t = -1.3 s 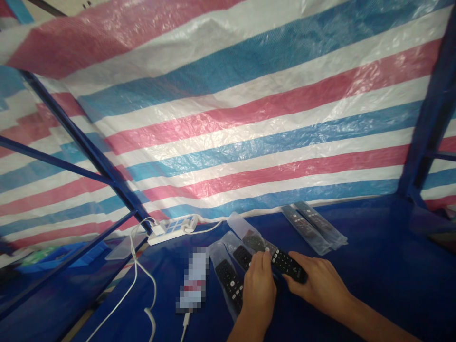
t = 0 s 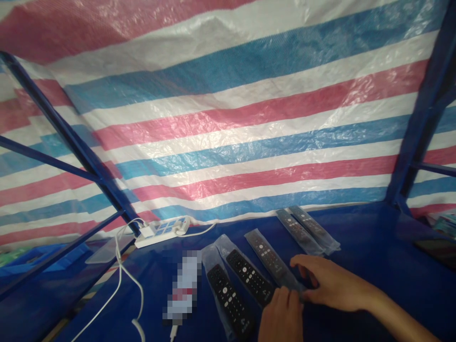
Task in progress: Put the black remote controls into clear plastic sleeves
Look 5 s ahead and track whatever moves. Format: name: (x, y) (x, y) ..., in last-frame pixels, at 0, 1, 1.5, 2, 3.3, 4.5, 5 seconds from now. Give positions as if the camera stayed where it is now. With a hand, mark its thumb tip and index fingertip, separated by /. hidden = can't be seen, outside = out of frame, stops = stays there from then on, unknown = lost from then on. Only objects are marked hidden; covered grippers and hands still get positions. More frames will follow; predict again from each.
black remote control: (274, 265) (286, 233) stops
black remote control: (251, 277) (251, 277) (251, 277) (243, 272) (282, 268) (286, 282) (284, 288)
clear plastic sleeve: (271, 262) (286, 233) stops
clear plastic sleeve: (241, 267) (241, 267) (241, 267) (241, 267) (239, 258) (236, 249) (236, 249)
right hand: (309, 289)/(295, 276) (284, 234)/(293, 239) (260, 271)/(270, 266) (258, 287)/(266, 286) (300, 287)/(307, 285) (307, 304)/(314, 300) (314, 310)/(319, 303)

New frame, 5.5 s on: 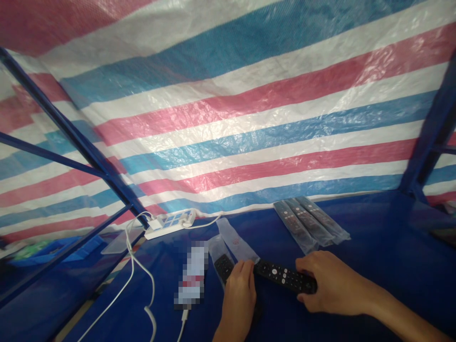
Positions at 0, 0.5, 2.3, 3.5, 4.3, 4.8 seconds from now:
black remote control: (286, 277) (275, 276) (263, 249) (279, 230) stops
black remote control: (225, 270) (225, 270) (225, 270) (218, 289) (241, 287) (242, 289)
clear plastic sleeve: (237, 242) (243, 245) (259, 247) (279, 230) stops
clear plastic sleeve: (220, 259) (220, 259) (220, 259) (206, 278) (216, 269) (220, 268)
left hand: (248, 267)/(258, 268) (257, 269)/(268, 269) unknown
right hand: (304, 294)/(310, 290) (285, 299)/(291, 290) (264, 254)/(275, 255) (248, 310)/(255, 303) (274, 306)/(278, 304) (273, 307)/(277, 305)

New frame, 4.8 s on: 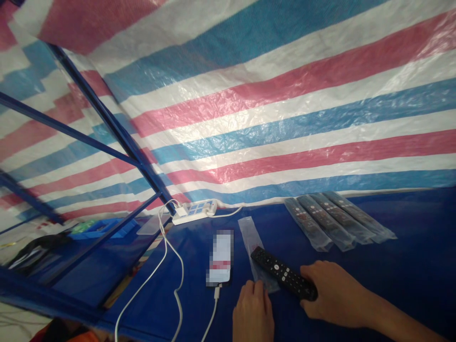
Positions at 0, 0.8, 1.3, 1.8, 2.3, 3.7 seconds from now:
black remote control: (284, 274) (308, 277) (306, 285) (299, 284) (294, 283) (276, 275)
clear plastic sleeve: (256, 253) (248, 237) (250, 238) (241, 242) (239, 250) (258, 256)
left hand: (254, 290)/(263, 286) (249, 261)/(256, 265) (256, 260)/(265, 268) (252, 267)/(264, 268) (254, 265)/(261, 270) (278, 286)/(288, 291)
right hand: (307, 297)/(310, 296) (343, 299)/(350, 300) (345, 309)/(349, 308) (325, 305)/(326, 303) (317, 305)/(312, 298) (295, 300)/(300, 298)

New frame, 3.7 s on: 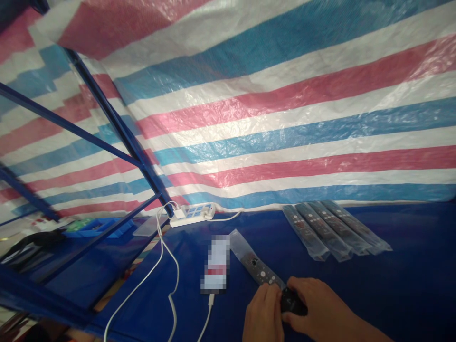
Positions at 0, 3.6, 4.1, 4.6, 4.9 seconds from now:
black remote control: (272, 283) (286, 229) (286, 229) (278, 239) (274, 266)
clear plastic sleeve: (255, 263) (286, 229) (286, 229) (278, 239) (274, 266)
right hand: (291, 310)/(295, 308) (294, 279)/(298, 286) (287, 248)/(292, 251) (282, 261)/(284, 266) (285, 300)/(290, 314)

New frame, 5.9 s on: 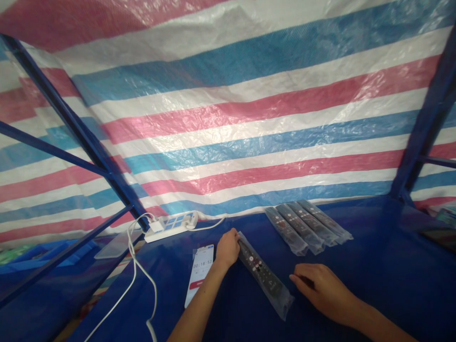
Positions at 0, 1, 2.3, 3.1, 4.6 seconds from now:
black remote control: (286, 230) (286, 230) (286, 230) (286, 230) (278, 258)
black remote control: (264, 273) (270, 267) (279, 248) (246, 289) (246, 289)
clear plastic sleeve: (286, 230) (286, 230) (286, 230) (286, 230) (281, 261)
clear plastic sleeve: (266, 276) (264, 253) (243, 276) (240, 284) (243, 285)
left hand: (236, 235)/(238, 239) (244, 202)/(244, 208) (221, 227)/(219, 234) (221, 234)/(221, 237) (255, 227)/(257, 231)
right hand: (290, 271)/(303, 291) (281, 302)/(286, 289) (286, 275)/(301, 285) (255, 276)/(268, 275) (299, 258)/(311, 276)

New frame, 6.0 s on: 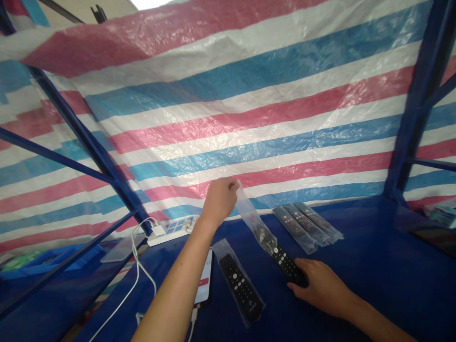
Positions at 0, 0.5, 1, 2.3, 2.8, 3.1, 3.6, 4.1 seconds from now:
black remote control: (294, 228) (294, 228) (294, 228) (281, 249) (289, 256) (288, 255) (290, 251) (287, 250)
black remote control: (283, 260) (282, 250) (258, 262) (260, 269) stops
clear plastic sleeve: (294, 228) (294, 228) (294, 228) (282, 250) (290, 258) (290, 256) (280, 235) (274, 233)
clear plastic sleeve: (255, 221) (248, 240) (252, 265) stops
left hand: (235, 184)/(239, 190) (231, 207)/(229, 211) (236, 234)/(238, 237) (263, 225)/(263, 228) (262, 225)/(264, 227) (265, 219)/(267, 224) (261, 196)/(261, 200) (256, 193)/(255, 199)
right hand: (292, 280)/(294, 278) (293, 273)/(303, 281) (274, 286)/(282, 294) (295, 274)/(303, 286) (299, 252)/(312, 268) (301, 250)/(314, 267) (298, 258)/(305, 260) (298, 276)/(303, 270)

